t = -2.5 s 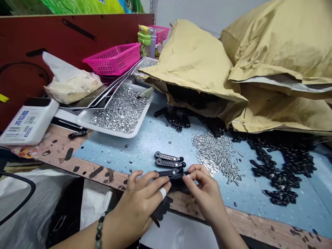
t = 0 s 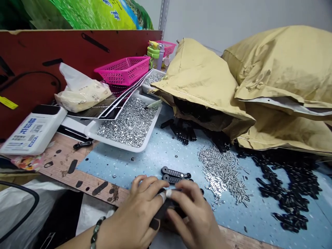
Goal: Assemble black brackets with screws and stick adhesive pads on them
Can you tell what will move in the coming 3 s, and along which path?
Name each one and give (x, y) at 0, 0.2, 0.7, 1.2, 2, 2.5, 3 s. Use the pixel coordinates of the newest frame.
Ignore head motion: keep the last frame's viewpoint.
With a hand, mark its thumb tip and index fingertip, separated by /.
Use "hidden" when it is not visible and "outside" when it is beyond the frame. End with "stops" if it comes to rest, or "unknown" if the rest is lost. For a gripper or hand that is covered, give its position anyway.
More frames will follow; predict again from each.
black plastic bracket: (171, 198) (171, 193) (171, 193) (171, 193) (171, 193) (177, 193) (176, 195)
strip of black adhesive pads: (156, 223) (149, 229) (156, 210) (156, 206) (155, 199) (148, 232) outside
left hand: (156, 211)/(172, 200) (151, 195)/(169, 179) (150, 201)/(171, 184) (153, 197)/(176, 184) (151, 190)/(170, 173) (162, 225)/(173, 209) outside/(163, 248)
right hand: (176, 203)/(172, 198) (183, 197)/(182, 207) (182, 179)/(185, 192) (174, 188)/(174, 182) (179, 169)/(183, 180) (178, 207)/(179, 197) outside

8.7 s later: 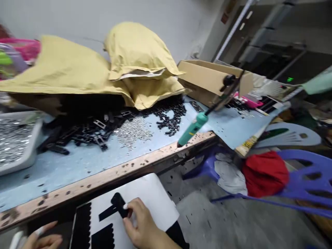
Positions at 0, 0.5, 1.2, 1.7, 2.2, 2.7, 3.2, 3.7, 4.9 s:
black plastic bracket: hidden hidden (99, 153) (85, 164) (68, 170) (77, 165) (89, 155) (108, 149) (90, 164)
right hand: (129, 221)/(125, 209) (128, 221)/(130, 200) (160, 129)/(158, 126) (142, 134)/(143, 133) (106, 162)/(108, 161) (99, 165)/(95, 166) (121, 149)/(120, 148) (120, 152)/(116, 150) (106, 147)/(105, 143)

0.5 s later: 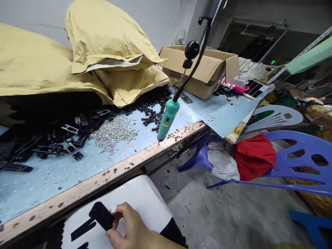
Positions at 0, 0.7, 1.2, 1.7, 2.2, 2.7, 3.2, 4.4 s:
black plastic bracket: hidden (58, 168) (41, 184) (13, 197) (19, 192) (45, 172) (75, 159) (47, 183)
right hand: (109, 238)/(110, 214) (144, 126)/(142, 123) (121, 134)/(123, 133) (72, 176)/(77, 173) (60, 182)/(52, 185) (96, 156)/(95, 155) (95, 159)/(90, 158) (77, 156)/(75, 151)

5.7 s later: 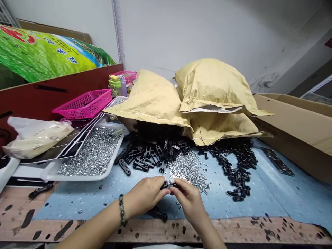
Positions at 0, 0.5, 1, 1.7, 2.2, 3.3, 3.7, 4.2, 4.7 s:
black plastic bracket: (166, 185) (174, 187) (172, 181) (160, 196) (155, 196) stops
black plastic bracket: hidden hidden hidden (165, 166) (165, 159) (168, 177) (155, 168) (166, 187) (161, 192)
left hand: (167, 189)/(164, 192) (170, 188)/(172, 188) (168, 181)/(171, 183) (155, 192)/(160, 195) (171, 164)/(170, 165) (170, 178)/(164, 183) (155, 169)/(155, 172) (164, 185)/(169, 186) (159, 190)/(166, 190)
right hand: (173, 186)/(171, 183) (178, 195)/(177, 189) (176, 187)/(175, 186) (165, 170)/(169, 165) (196, 159)/(194, 155) (175, 178)/(174, 177) (172, 182)/(172, 184) (174, 191)/(171, 187) (170, 178)/(170, 175)

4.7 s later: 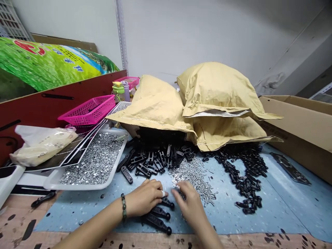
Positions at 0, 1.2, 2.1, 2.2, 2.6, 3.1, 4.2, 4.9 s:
black plastic bracket: (164, 202) (157, 208) stops
black plastic bracket: hidden (171, 174) (162, 173) (160, 173) (168, 186) (161, 198) (156, 196) (156, 196)
black plastic bracket: hidden hidden hidden hidden hidden hidden (166, 174) (146, 173)
left hand: (162, 200)/(169, 200) (173, 179)/(176, 178) (160, 175)/(160, 179) (159, 175)/(160, 178) (168, 185)/(172, 187) (160, 195)/(167, 196) (169, 179)/(168, 177) (152, 178)/(149, 180)
right hand: (173, 186)/(173, 183) (194, 166)/(193, 161) (172, 183)/(171, 187) (170, 185)/(171, 188) (177, 190)/(173, 188) (187, 167)/(186, 160) (205, 166)/(199, 164) (171, 182)/(170, 177)

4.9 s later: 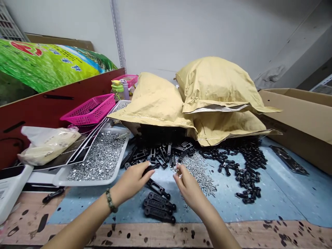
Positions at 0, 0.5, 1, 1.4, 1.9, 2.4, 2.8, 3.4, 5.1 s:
black plastic bracket: (157, 188) (155, 187) (163, 188) (159, 188) (157, 188) (162, 193) (164, 197) (163, 193) (163, 199)
black plastic bracket: (149, 169) (144, 180) (153, 181) (149, 177) (149, 175) (154, 179) (156, 183) (156, 177) (166, 191)
left hand: (155, 173)/(152, 175) (145, 185)/(147, 181) (152, 188)/(155, 184) (152, 181)/(152, 180) (152, 180)/(152, 177) (156, 184)/(155, 182) (157, 187)/(158, 184) (159, 183)/(160, 180) (165, 186)/(170, 187)
right hand: (173, 176)/(172, 172) (171, 194)/(166, 193) (175, 191)/(170, 188) (169, 194)/(166, 193) (171, 196)/(165, 193) (175, 204)/(169, 202) (176, 206)/(170, 204) (175, 206)/(170, 205) (163, 229)/(170, 201)

